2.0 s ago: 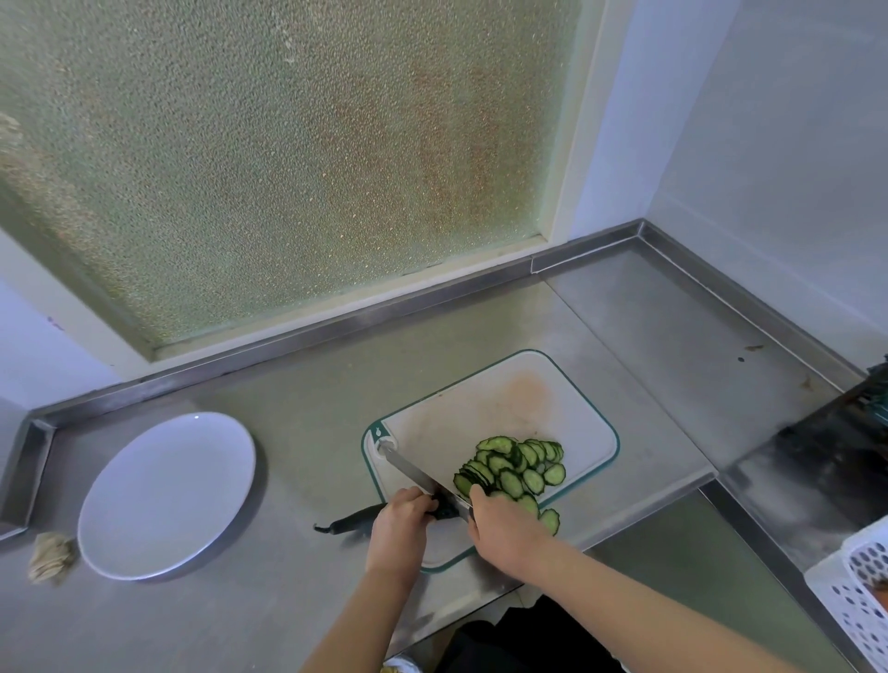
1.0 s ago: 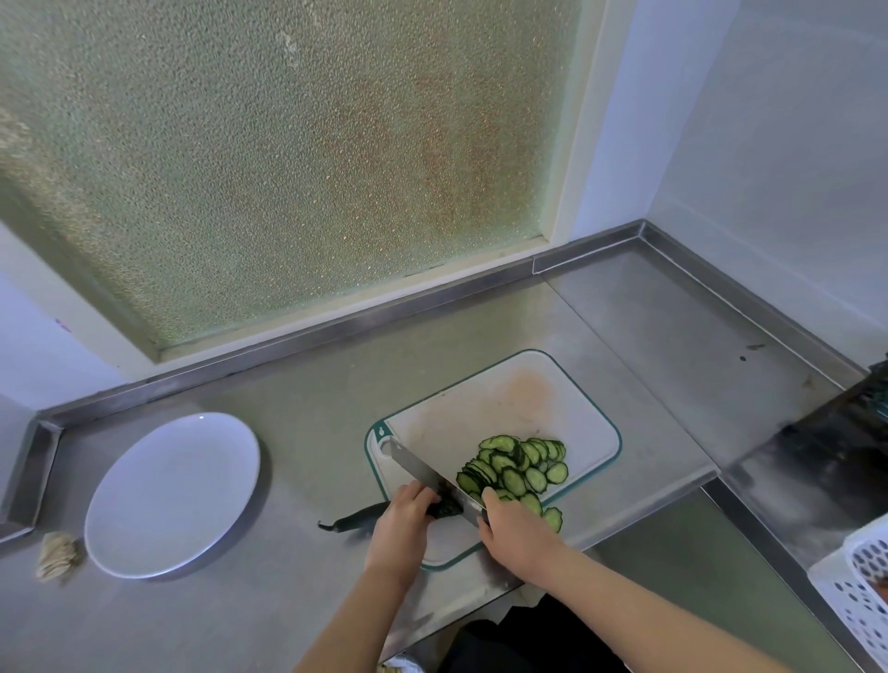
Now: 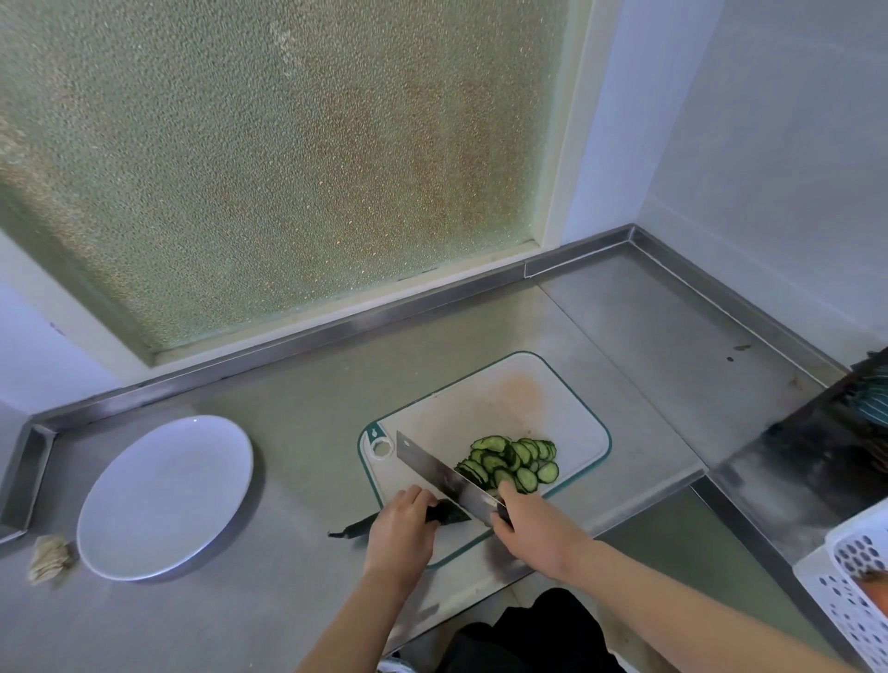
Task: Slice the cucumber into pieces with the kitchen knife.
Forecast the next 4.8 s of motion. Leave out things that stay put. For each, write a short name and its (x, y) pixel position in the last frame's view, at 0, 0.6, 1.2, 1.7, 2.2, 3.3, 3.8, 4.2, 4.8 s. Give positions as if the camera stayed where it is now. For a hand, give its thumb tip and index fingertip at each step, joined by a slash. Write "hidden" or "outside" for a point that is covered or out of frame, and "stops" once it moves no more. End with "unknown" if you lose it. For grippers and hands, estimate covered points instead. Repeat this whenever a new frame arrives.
steel kitchen knife: (452, 482) (453, 492) (432, 489) (437, 483) (443, 479) (430, 485) (432, 482) (422, 478) (438, 482)
left hand: (436, 536)/(438, 518) (430, 514)/(434, 503) (430, 520)/(435, 512) (430, 518)/(434, 512) (431, 514)/(432, 507) (428, 519)/(435, 506) (428, 519)/(434, 510) (426, 526)/(433, 515) (428, 516)/(431, 508)
right hand: (490, 510)/(501, 512) (493, 519)/(502, 519) (482, 517)/(476, 509) (479, 507)/(486, 506) (478, 507)/(488, 507) (470, 510)/(474, 510) (471, 511)/(477, 511) (462, 505)/(465, 502) (474, 508)/(486, 512)

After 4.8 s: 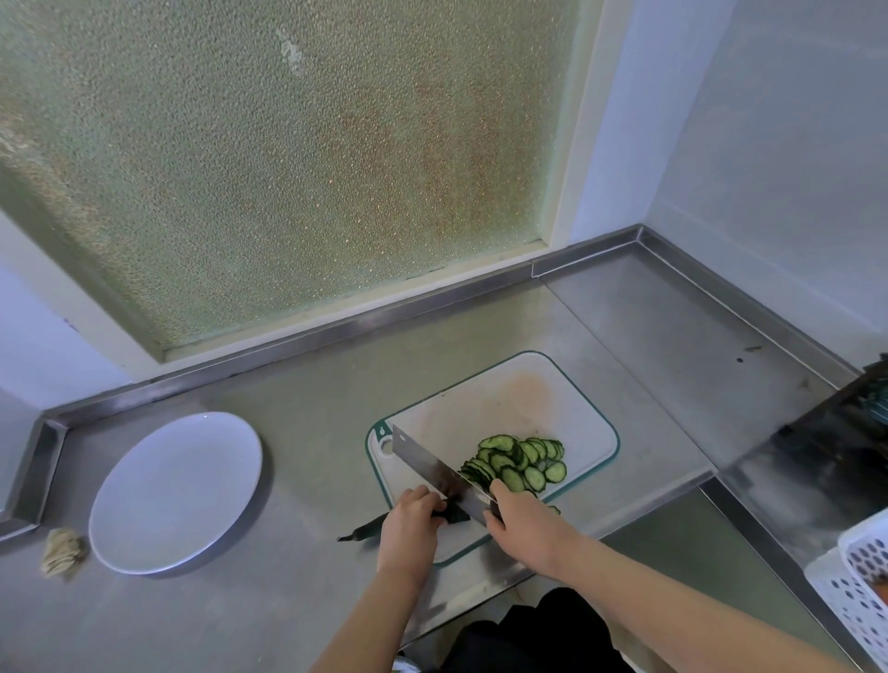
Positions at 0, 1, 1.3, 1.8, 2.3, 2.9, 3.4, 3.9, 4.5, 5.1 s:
left hand: (436, 514)/(439, 505) (435, 555)/(442, 533) (433, 533)/(440, 522) (435, 518)/(441, 505) (429, 528)/(441, 511) (428, 523)/(439, 507) (426, 535)/(441, 519) (425, 537)/(440, 523) (429, 526)/(437, 517) (425, 529)/(437, 511)
right hand: (483, 506)/(495, 510) (476, 516)/(482, 515) (475, 514)/(483, 515) (482, 503)/(492, 505) (484, 513)/(497, 516) (486, 515)/(486, 507) (479, 517)/(476, 510) (483, 524)/(486, 525) (491, 500)/(499, 505) (490, 511)/(500, 513)

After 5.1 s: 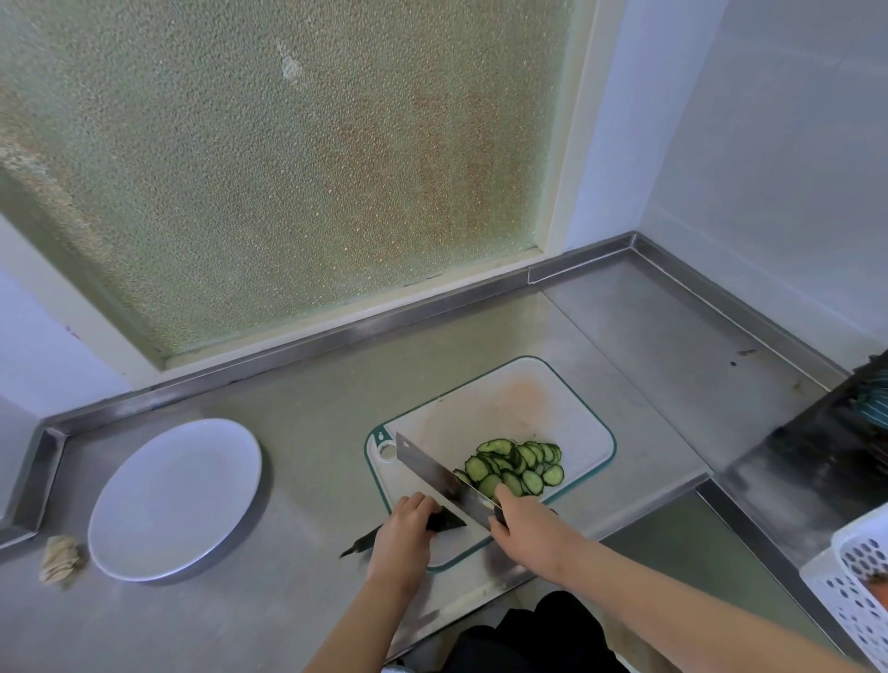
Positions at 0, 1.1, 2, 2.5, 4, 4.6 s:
right hand: (488, 514)/(499, 516) (483, 524)/(489, 524) (487, 504)/(496, 506) (486, 515)/(496, 514) (497, 531)/(495, 532) (480, 522)/(488, 521)

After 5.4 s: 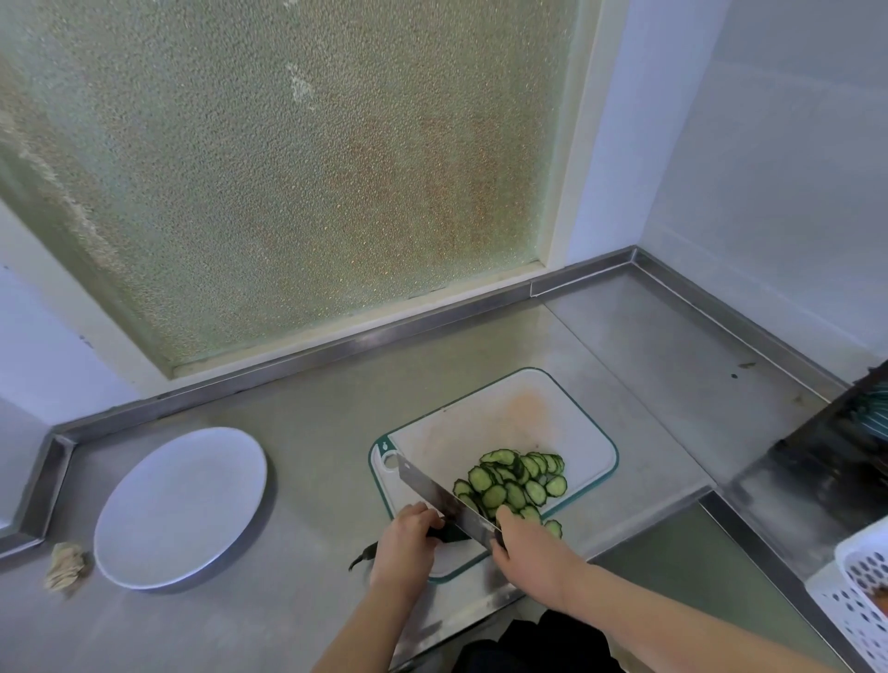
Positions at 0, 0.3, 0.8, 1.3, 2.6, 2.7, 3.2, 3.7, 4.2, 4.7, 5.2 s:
steel kitchen knife: (448, 505) (456, 510) (445, 509) (446, 510) (445, 505) (446, 505) (431, 504) (450, 513) (440, 502) (453, 486) (454, 492)
left hand: (428, 536)/(437, 524) (428, 534)/(438, 522) (420, 557)/(439, 537) (421, 556)/(437, 537) (428, 543)/(439, 527) (427, 543)/(439, 528) (424, 543)/(440, 524) (421, 540)/(438, 523) (427, 541)/(437, 525) (421, 541)/(433, 513) (418, 532)/(433, 513)
right hand: (489, 534)/(497, 536) (497, 537)/(503, 540) (504, 542)/(493, 539) (496, 542)/(490, 540) (486, 533)/(495, 533) (487, 535)/(496, 535) (488, 534)/(479, 531) (495, 543)/(497, 544) (482, 534)/(491, 533) (484, 514)/(497, 515) (487, 506)/(506, 520)

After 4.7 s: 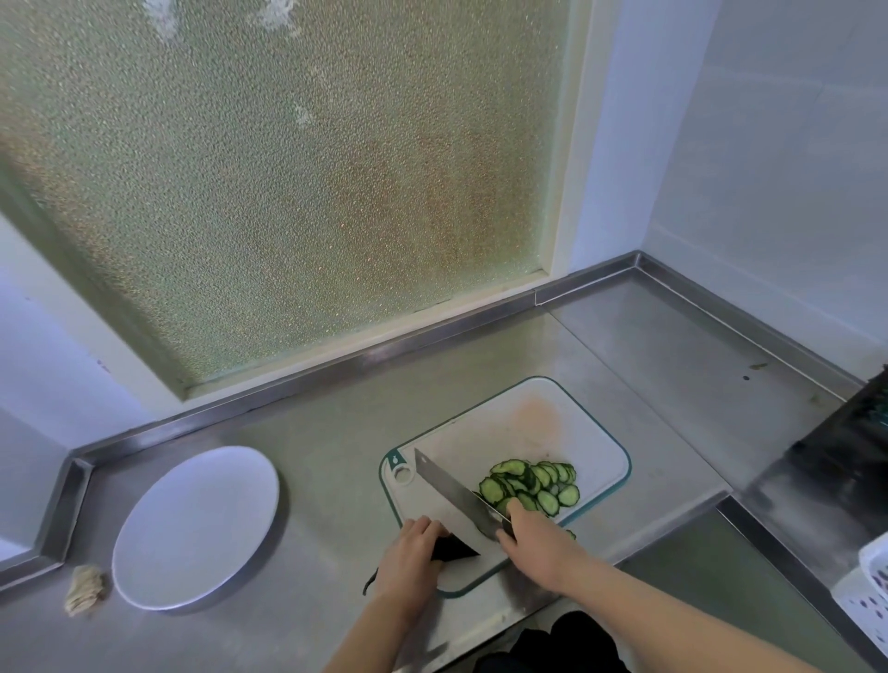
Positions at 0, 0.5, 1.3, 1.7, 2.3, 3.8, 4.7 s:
steel kitchen knife: (463, 498) (464, 505) (459, 515) (446, 512) stops
right hand: (495, 526)/(510, 527) (498, 518)/(518, 532) (513, 536)/(504, 507) (483, 535)/(491, 534) (490, 545)/(499, 540) (499, 542)/(494, 531) (487, 545)/(492, 544)

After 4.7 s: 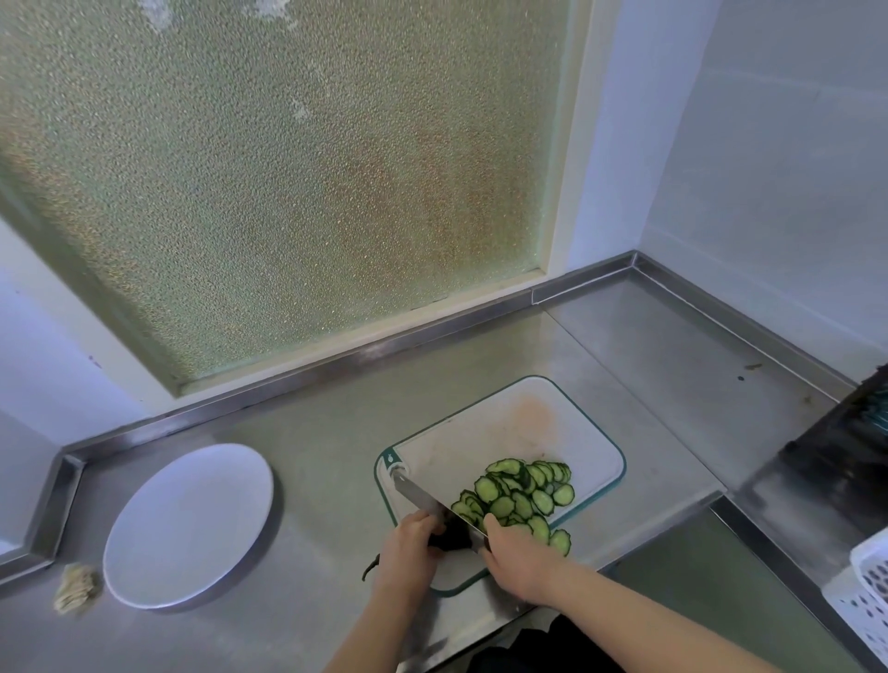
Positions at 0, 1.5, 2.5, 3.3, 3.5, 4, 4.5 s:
steel kitchen knife: (441, 511) (443, 511) (448, 515) (461, 500) (459, 504) (461, 515) (460, 517)
left hand: (428, 553)/(440, 533) (428, 552)/(439, 532) (428, 551)/(439, 532) (445, 540)/(447, 514) (443, 535)/(443, 521) (442, 537)/(445, 528) (443, 537)/(445, 529)
right hand: (481, 544)/(487, 542) (486, 542)/(489, 531) (489, 548)/(495, 547) (497, 532)/(508, 528) (497, 538)/(510, 535) (500, 547)/(510, 547) (500, 547)/(508, 546)

